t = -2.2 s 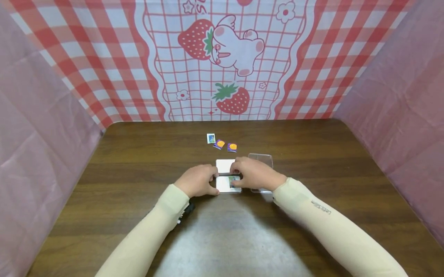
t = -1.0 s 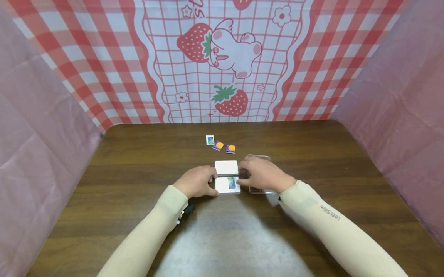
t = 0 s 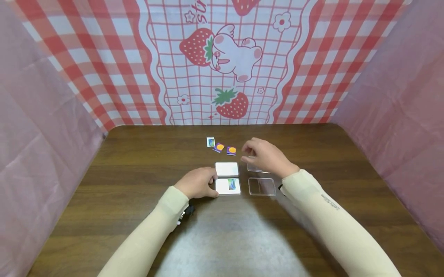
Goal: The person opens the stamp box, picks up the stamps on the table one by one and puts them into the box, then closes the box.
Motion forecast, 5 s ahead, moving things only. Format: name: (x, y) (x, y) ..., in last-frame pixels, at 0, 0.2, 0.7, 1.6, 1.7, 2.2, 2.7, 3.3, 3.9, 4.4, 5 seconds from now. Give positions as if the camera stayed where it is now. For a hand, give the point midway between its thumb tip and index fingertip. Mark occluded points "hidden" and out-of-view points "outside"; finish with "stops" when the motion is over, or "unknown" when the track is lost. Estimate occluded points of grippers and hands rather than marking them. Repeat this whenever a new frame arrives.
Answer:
blue-green stamp: (211, 142) (211, 142) (211, 142) (210, 142) (210, 142) (209, 147) (209, 147) (209, 147) (212, 146) (214, 145) (229, 151)
right hand: (246, 156) (244, 154) (233, 148) (216, 150) (216, 151) (215, 149) (213, 147) (212, 147) (215, 144) (219, 142) (233, 150)

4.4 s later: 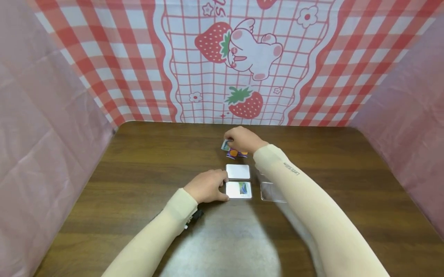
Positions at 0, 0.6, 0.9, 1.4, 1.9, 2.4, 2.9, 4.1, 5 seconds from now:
blue-green stamp: (226, 145) (242, 154) (240, 167) (236, 187) (234, 190) (234, 190) (233, 190) (234, 190) (222, 188)
left hand: (231, 191) (233, 190) (233, 190) (233, 190) (233, 191) (233, 191) (234, 190) (234, 191) (222, 188)
right hand: (231, 143) (246, 152) (245, 166) (239, 182) (236, 184) (236, 184) (235, 184) (256, 171) (254, 171)

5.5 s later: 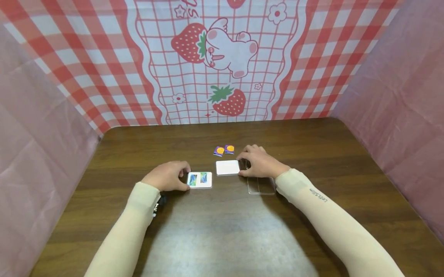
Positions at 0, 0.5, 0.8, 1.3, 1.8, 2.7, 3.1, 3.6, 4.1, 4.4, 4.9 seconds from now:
white stamp box base: (228, 168) (228, 168) (228, 168) (228, 169) (229, 179) (228, 189) stops
purple and orange stamp: (230, 149) (230, 149) (230, 149) (230, 149) (230, 149) (230, 149) (230, 149) (230, 149) (229, 151) (230, 155) (233, 160)
left hand: (194, 181) (203, 168) (216, 170) (219, 173) (223, 179) (224, 190) stops
right hand: (242, 167) (241, 167) (240, 167) (240, 169) (242, 180) (245, 175) (247, 165) (240, 153) (236, 156) (237, 161) (235, 157)

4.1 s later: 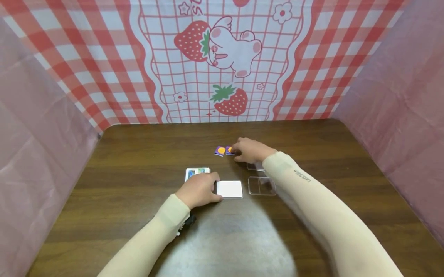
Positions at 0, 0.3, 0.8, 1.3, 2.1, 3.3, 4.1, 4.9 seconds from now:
purple and orange stamp: (230, 151) (232, 155) (234, 160) (235, 161) (240, 155) (238, 186) stops
right hand: (237, 156) (239, 161) (237, 157) (240, 161) (243, 154) (240, 185) stops

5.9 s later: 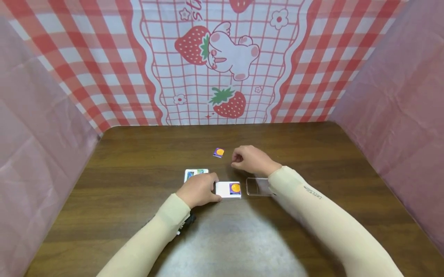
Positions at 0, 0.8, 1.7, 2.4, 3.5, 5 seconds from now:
purple and orange stamp: (219, 153) (222, 157) (226, 164) (226, 164) (229, 162) (223, 186)
right hand: (237, 164) (228, 161) (232, 163) (233, 164) (231, 160) (225, 183)

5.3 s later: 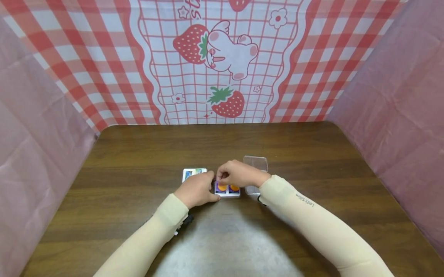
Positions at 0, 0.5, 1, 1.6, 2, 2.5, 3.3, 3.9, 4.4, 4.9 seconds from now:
clear plastic lid: (253, 191) (253, 191) (253, 191) (253, 191) (253, 191) (253, 191) (259, 187) (258, 186) (250, 180) (233, 186)
right hand: (223, 184) (223, 184) (222, 183) (230, 173) (250, 168) (260, 175) (264, 186) (264, 186) (256, 181) (240, 186)

